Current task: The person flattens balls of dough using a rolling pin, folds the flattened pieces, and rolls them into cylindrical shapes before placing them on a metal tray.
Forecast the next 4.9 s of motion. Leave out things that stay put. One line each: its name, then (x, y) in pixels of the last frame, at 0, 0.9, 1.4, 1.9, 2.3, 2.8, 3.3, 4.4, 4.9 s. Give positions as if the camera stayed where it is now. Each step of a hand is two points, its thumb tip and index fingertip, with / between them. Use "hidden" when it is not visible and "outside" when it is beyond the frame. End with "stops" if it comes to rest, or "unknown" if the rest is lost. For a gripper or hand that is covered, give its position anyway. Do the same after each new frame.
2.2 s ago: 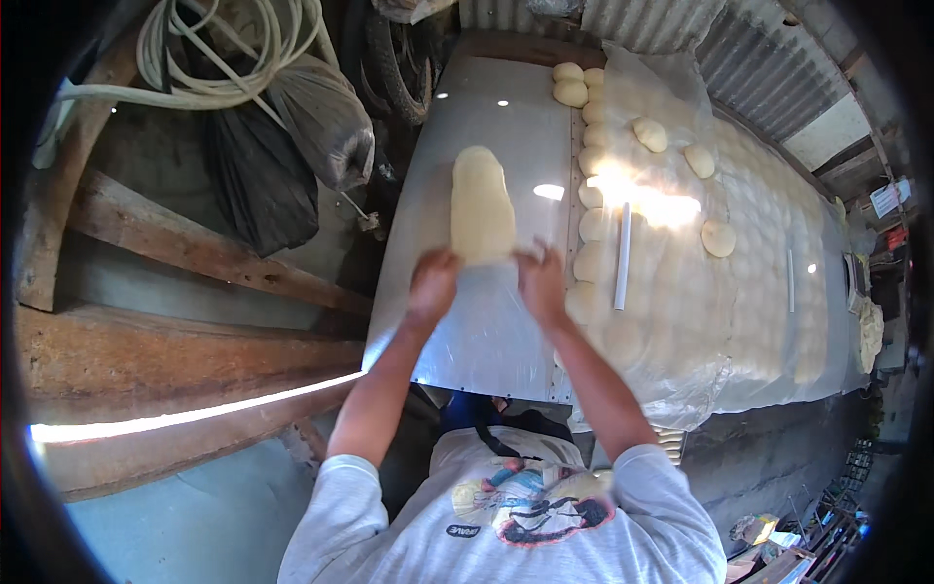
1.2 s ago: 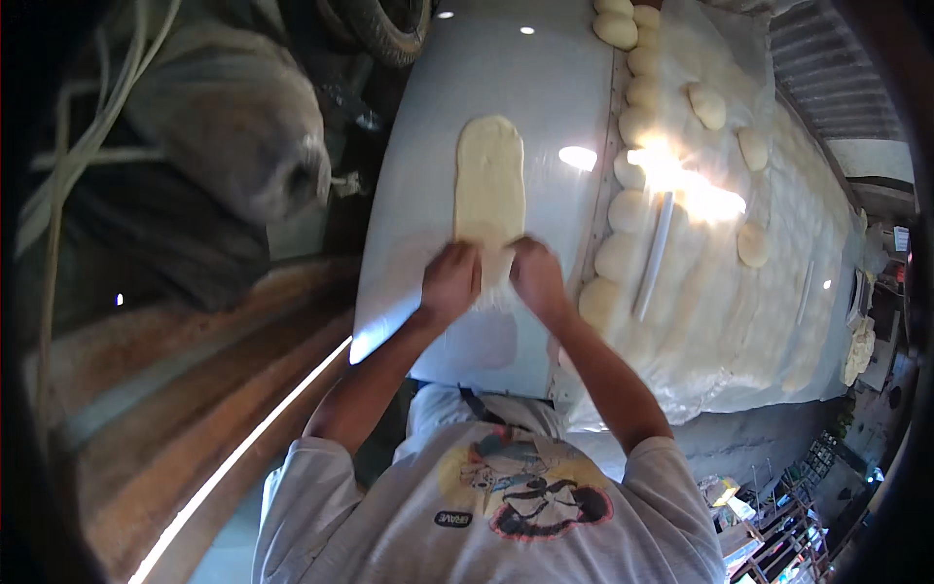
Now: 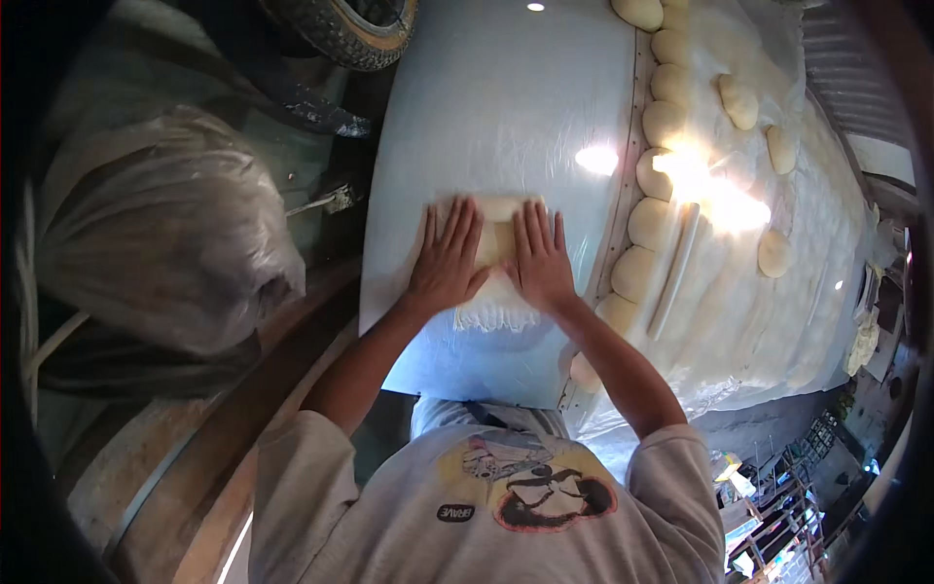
pale dough piece: (496, 245) (495, 295) (495, 338) (493, 237) (494, 251) (492, 227) (504, 213) (553, 447) (621, 455)
left hand: (488, 266)/(478, 213) (495, 323)/(469, 275) (457, 365)/(467, 339) (497, 218)/(487, 190) (524, 248)/(495, 187) (484, 211)/(462, 153) (463, 160)/(421, 124) (480, 200)/(490, 197) (632, 250)/(630, 212)
right hand: (507, 255)/(518, 212) (508, 303)/(521, 276) (527, 365)/(522, 339) (491, 189)/(487, 159) (479, 235)/(488, 186) (512, 186)/(548, 149) (555, 151)/(586, 127) (539, 469)/(541, 451) (622, 455)/(626, 452)

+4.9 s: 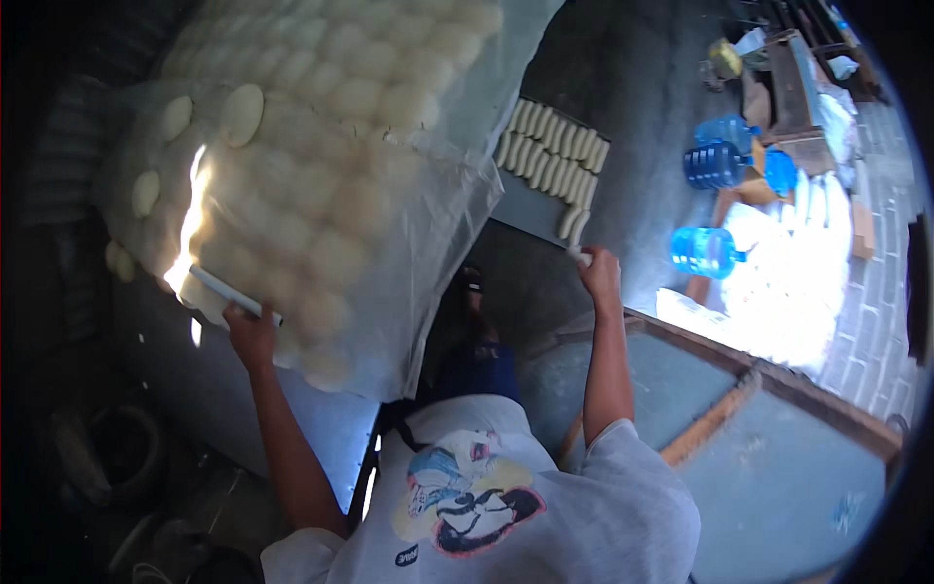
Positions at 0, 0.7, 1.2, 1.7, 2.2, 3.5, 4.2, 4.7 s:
pale dough piece: (242, 114) (242, 114) (250, 7) (145, 419) (269, 428) (255, 409) (261, 440) (273, 409)
white rolling pin: (235, 295) (232, 303) (257, 286) (227, 486) (261, 431) (287, 433) (255, 390) (218, 291)
left hand: (259, 297)/(234, 298) (258, 301)/(273, 286) (280, 287)/(290, 266) (259, 461)/(258, 460) (274, 433)/(261, 435) (307, 429)/(279, 433) (308, 479)/(287, 485) (225, 390)/(202, 394)
right hand: (580, 260)/(583, 249) (393, 153)/(395, 139) outside (174, 414)/(166, 416) (276, 396)/(252, 382) (289, 399)/(267, 371) (295, 355)/(279, 347) (219, 381)/(203, 369)

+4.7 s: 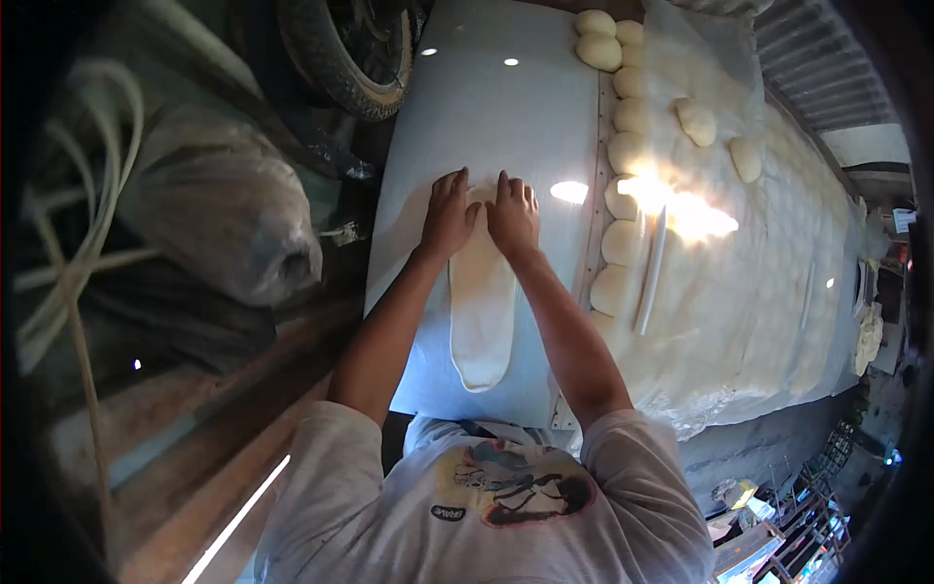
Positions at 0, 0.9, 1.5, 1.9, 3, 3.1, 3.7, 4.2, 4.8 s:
pale dough piece: (483, 289) (506, 197) (480, 251) (487, 253) (479, 252) (481, 251) (479, 264) (484, 275) (484, 330)
left hand: (476, 204)/(465, 167) (436, 220)/(444, 211) (471, 364)/(461, 338) (505, 361)/(497, 329) (451, 188)/(462, 180) (462, 173)/(470, 165) (475, 241)/(461, 190) (482, 290)/(464, 235) (466, 375)/(455, 339)
right hand: (492, 199)/(503, 174) (579, 227)/(570, 206) (530, 351)/(519, 324) (510, 345)/(506, 326) (498, 181)/(490, 178) (496, 164)/(489, 161) (472, 226)/(488, 184) (484, 272)/(502, 229) (503, 374)/(515, 343)

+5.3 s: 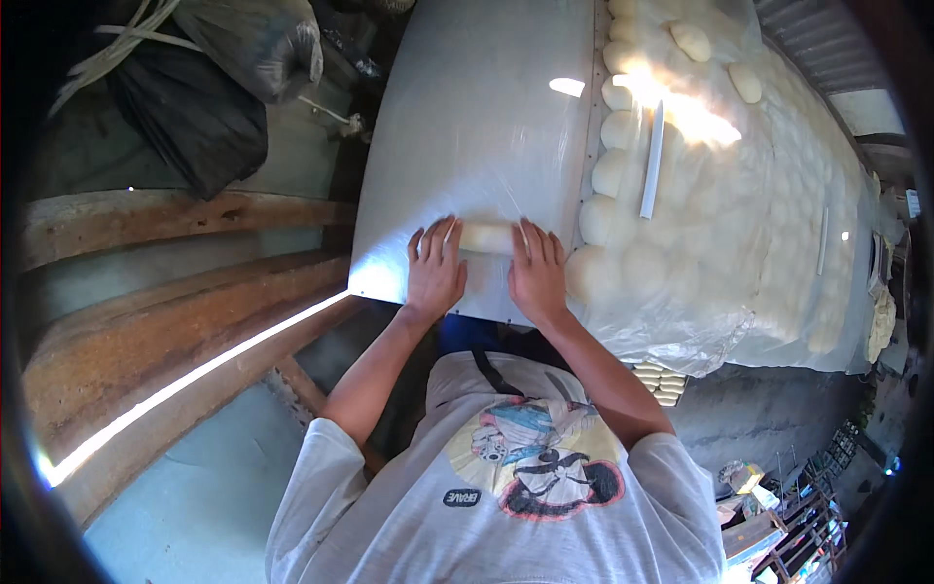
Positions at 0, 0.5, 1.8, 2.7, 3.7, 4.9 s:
pale dough piece: (486, 237) hidden (498, 159) (450, 199) (643, 406) hidden
white rolling pin: (652, 161) (652, 161) (652, 161) (652, 161) (619, 137) (566, 87)
left hand: (459, 262)/(459, 224) (508, 138)/(484, 108) (464, 99)/(436, 76) (357, 202)/(357, 189) (579, 163)/(571, 158) (581, 127)/(574, 140)
right hand: (521, 268)/(515, 231) (476, 131)/(484, 100) (535, 107)/(563, 86) (478, 249)/(464, 221) (581, 379)/(578, 382) unknown

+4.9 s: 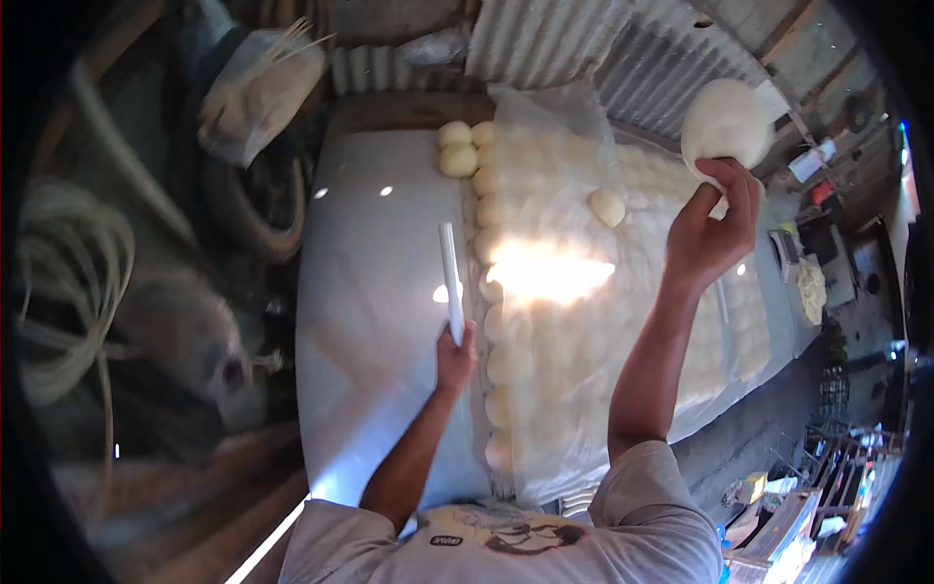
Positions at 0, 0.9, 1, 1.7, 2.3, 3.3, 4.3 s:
pale dough piece: (727, 128) (386, 370) (387, 376) (388, 363) (395, 389) (398, 387) (398, 357)
white rolling pin: (452, 286) (386, 344) (388, 351) (389, 358) (414, 435) (546, 330) (546, 330)
left hand: (473, 324)/(469, 335) (355, 324)/(336, 298) (354, 319)/(336, 293) (365, 341)/(351, 347) (380, 406)/(349, 377) (379, 327)/(379, 320) (403, 434)/(390, 412)
right hand: (708, 184)/(696, 163) (420, 321)/(427, 294) (420, 320)/(426, 293) (404, 321)/(414, 288) (423, 393)/(442, 359) (400, 330)/(399, 314) (460, 426)/(444, 403)

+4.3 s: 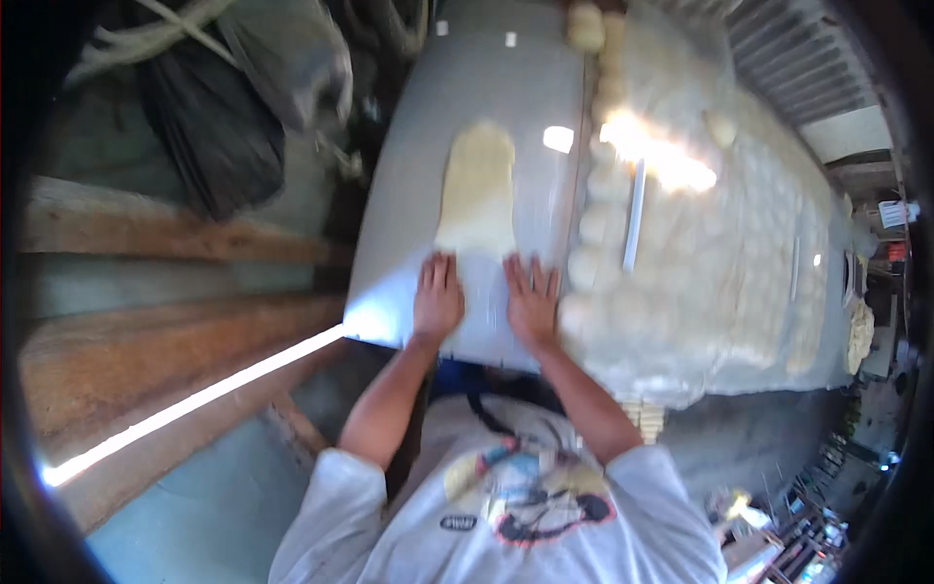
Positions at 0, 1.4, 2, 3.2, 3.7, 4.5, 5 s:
pale dough piece: (479, 191) (476, 203) (474, 208) (476, 245) (477, 276) (469, 260) (465, 247)
left hand: (455, 283)/(449, 254) (459, 161)/(460, 145) (450, 167)/(458, 161) (453, 269)/(436, 227) (447, 307)/(444, 271) (486, 288)/(470, 240) (475, 277)/(461, 230)
right hand: (518, 291)/(510, 260) (509, 162)/(502, 150) (497, 169)/(494, 163) (502, 249)/(509, 222) (506, 302)/(507, 272) (462, 280)/(471, 240) (458, 266)/(466, 228)

